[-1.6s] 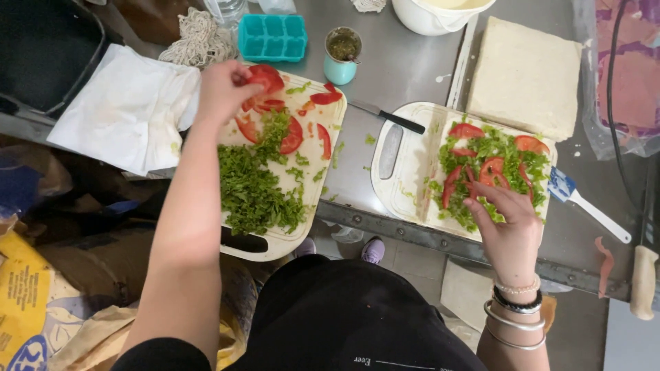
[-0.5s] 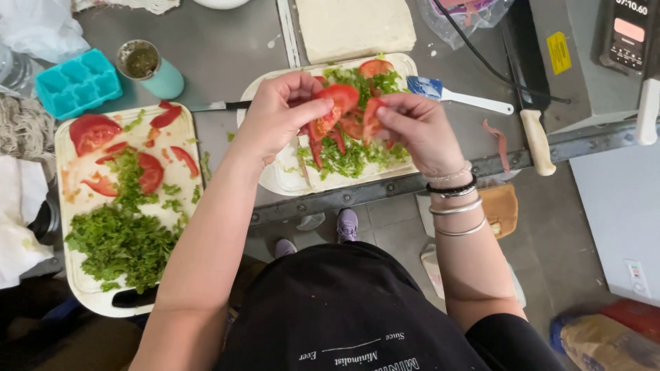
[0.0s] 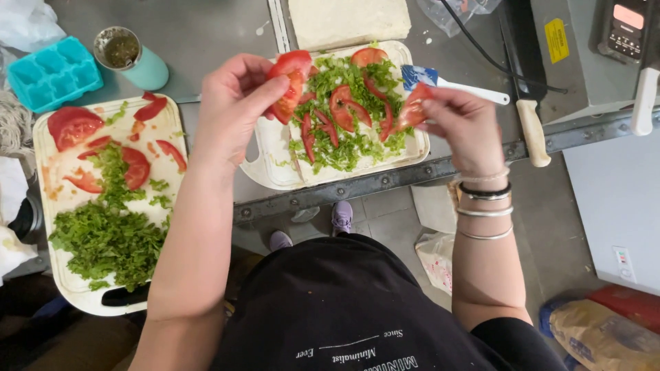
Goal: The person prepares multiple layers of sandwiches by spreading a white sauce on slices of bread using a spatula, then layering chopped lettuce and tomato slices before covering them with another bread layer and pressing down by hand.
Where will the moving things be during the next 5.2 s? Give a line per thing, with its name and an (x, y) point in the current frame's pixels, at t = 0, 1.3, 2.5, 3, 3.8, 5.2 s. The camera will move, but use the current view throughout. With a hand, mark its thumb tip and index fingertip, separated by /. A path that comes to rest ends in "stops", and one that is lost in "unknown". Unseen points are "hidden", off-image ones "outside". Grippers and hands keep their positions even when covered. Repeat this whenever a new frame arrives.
large tomato half slice: (289, 80) (346, 115) (401, 117) (409, 96) (339, 63) (38, 167)
small tomato slice: (415, 106) (368, 146) stops
orange-red tomato piece: (85, 182) (85, 182) (85, 182) (85, 182) (85, 182) (95, 167)
left hand: (288, 84)/(280, 74) (359, 127)/(351, 116) (319, 154)/(319, 144) (339, 117)/(338, 109) (330, 91)/(344, 85) (100, 172)/(100, 174)
right hand: (425, 105)/(424, 91) (358, 114)/(358, 109) (419, 117)/(411, 113) (424, 90)/(413, 81) (341, 86)/(343, 65) (335, 121)/(336, 114)

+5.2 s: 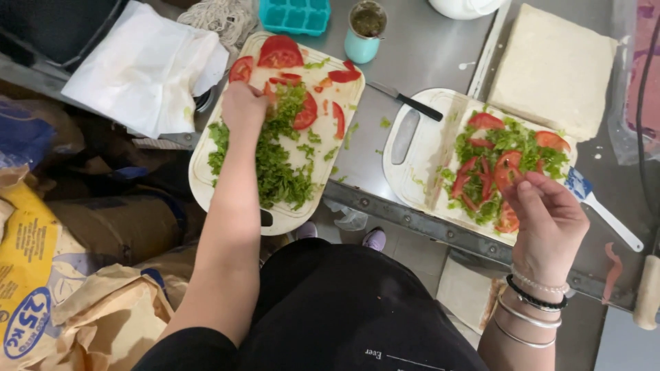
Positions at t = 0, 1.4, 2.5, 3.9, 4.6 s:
curved tomato strip: (339, 120) (339, 120) (336, 116) (540, 216) (537, 216)
orange-red tomato piece: (270, 95) (521, 142) (517, 132) stops
left hand: (265, 99)/(264, 100) (524, 133)/(524, 141) (339, 112)/(346, 103) (541, 200)/(544, 208) (484, 154)/(489, 142)
right hand: (526, 184)/(530, 179) (644, 275)/(645, 268) (507, 176)/(514, 166) (552, 229)/(556, 226) (559, 218)/(581, 202)

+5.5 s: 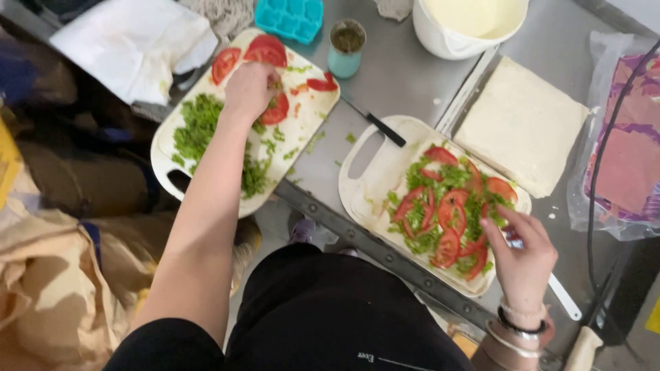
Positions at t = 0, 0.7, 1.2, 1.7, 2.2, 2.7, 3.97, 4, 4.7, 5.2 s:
thin tomato sliver: hidden hidden (258, 61) (234, 60) (433, 235) (436, 237) (432, 236) (432, 236) (432, 236) hidden
square bread slice: (522, 126) (522, 126) (522, 126) (522, 126) (522, 126) (522, 126) (513, 122) (512, 122) (551, 124) (473, 206)
left hand: (276, 91)/(276, 83) (269, 75)/(278, 71) (256, 75)/(259, 71) (251, 37)/(257, 34) (426, 226)/(431, 226) (436, 225)/(440, 231) (502, 85)/(494, 79) (501, 86)/(493, 79) (491, 99)/(498, 94) (410, 184)/(423, 192)
right hand: (485, 223)/(496, 210) (450, 215)/(464, 205) (445, 232)/(459, 226) (494, 274)/(503, 268) (517, 290)/(536, 282) (522, 284)/(540, 274) (558, 116)/(568, 115) (556, 115)/(566, 115) (610, 169)/(626, 165) (524, 268)/(512, 257)

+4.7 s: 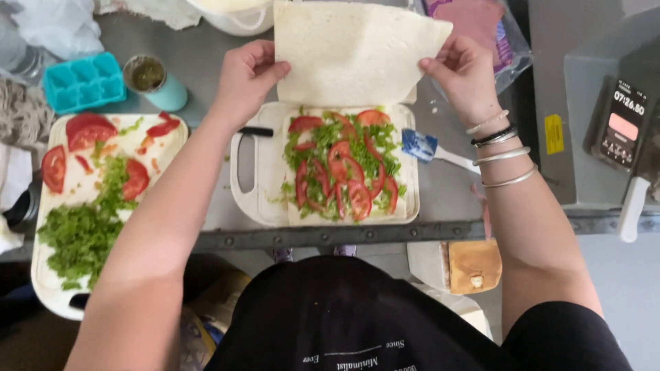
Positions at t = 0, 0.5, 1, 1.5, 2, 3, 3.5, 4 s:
square bread slice: (351, 54) (345, 157) (346, 171) stops
left hand: (288, 64)/(291, 56) (287, 173)/(300, 173) (290, 192)/(297, 187) (341, 161)/(323, 127) (343, 172)/(325, 138) (340, 145)/(320, 112) (347, 172)/(330, 133) (351, 186)/(338, 148)
right hand: (420, 62)/(427, 52) (411, 183)/(399, 180) (409, 211)/(398, 197) (368, 169)/(379, 136) (349, 174)/(361, 143) (342, 143)/(359, 114) (355, 154)/(376, 124) (355, 183)/(375, 153)

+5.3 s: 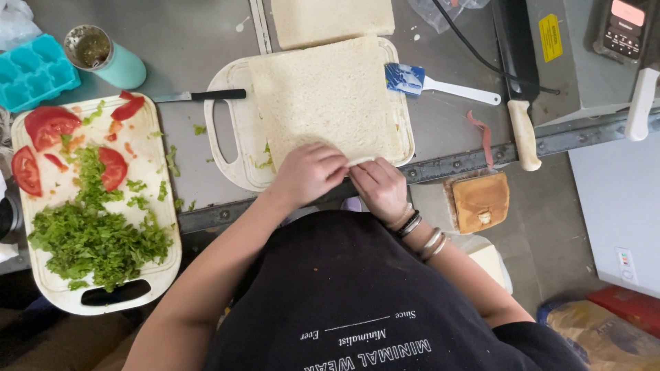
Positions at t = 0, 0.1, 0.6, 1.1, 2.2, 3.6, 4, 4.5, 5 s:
square bread slice: (332, 21) (332, 21) (332, 21) (332, 21) (332, 21) (318, 2) outside outside (332, 112)
left hand: (349, 168)/(349, 164) (350, 172)/(348, 166) (352, 164)/(354, 140) (327, 110)/(311, 74) outside outside outside (287, 11)/outside (282, 153)/(269, 129)
right hand: (351, 169)/(351, 170) (354, 171)/(354, 170) (367, 163)/(367, 149) (326, 117)/(334, 83) outside outside outside outside (410, 122)/(399, 103)

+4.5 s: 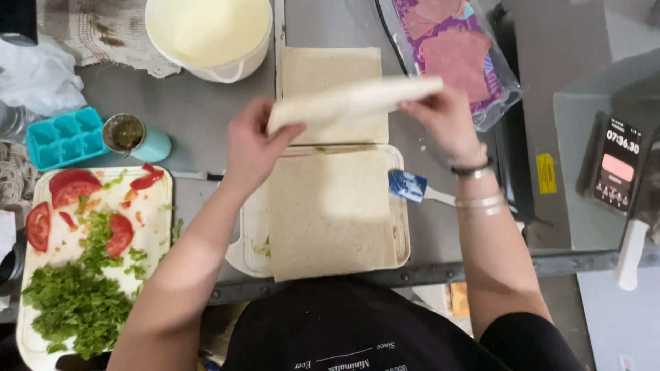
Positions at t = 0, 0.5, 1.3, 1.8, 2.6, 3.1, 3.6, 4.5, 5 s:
square bread slice: (353, 101) (329, 202) (328, 205) (327, 220) stops
blue spatula with white handle: (435, 194) (435, 194) (435, 194) (435, 194) (428, 183) (434, 187) (416, 248) (431, 344) (333, 293)
white bowl of sauce: (209, 29) (209, 29) (209, 29) (209, 29) (209, 29) (209, 29) (209, 29) (187, 41) (173, 219)
left hand: (299, 126)/(281, 113) (275, 242)/(268, 215) (276, 239)/(261, 222) (286, 211)/(260, 193) (376, 231)/(360, 178) (363, 244)/(334, 186) (188, 71)/(205, 91) (175, 109)/(161, 93) (105, 296)/(112, 276)
right hand: (395, 109)/(405, 91) (402, 225)/(394, 204) (386, 219)/(395, 203) (365, 211)/(380, 184) (450, 202)/(452, 187) (462, 212)/(464, 195) (419, 306)/(429, 294) outside (379, 339)/(377, 315)

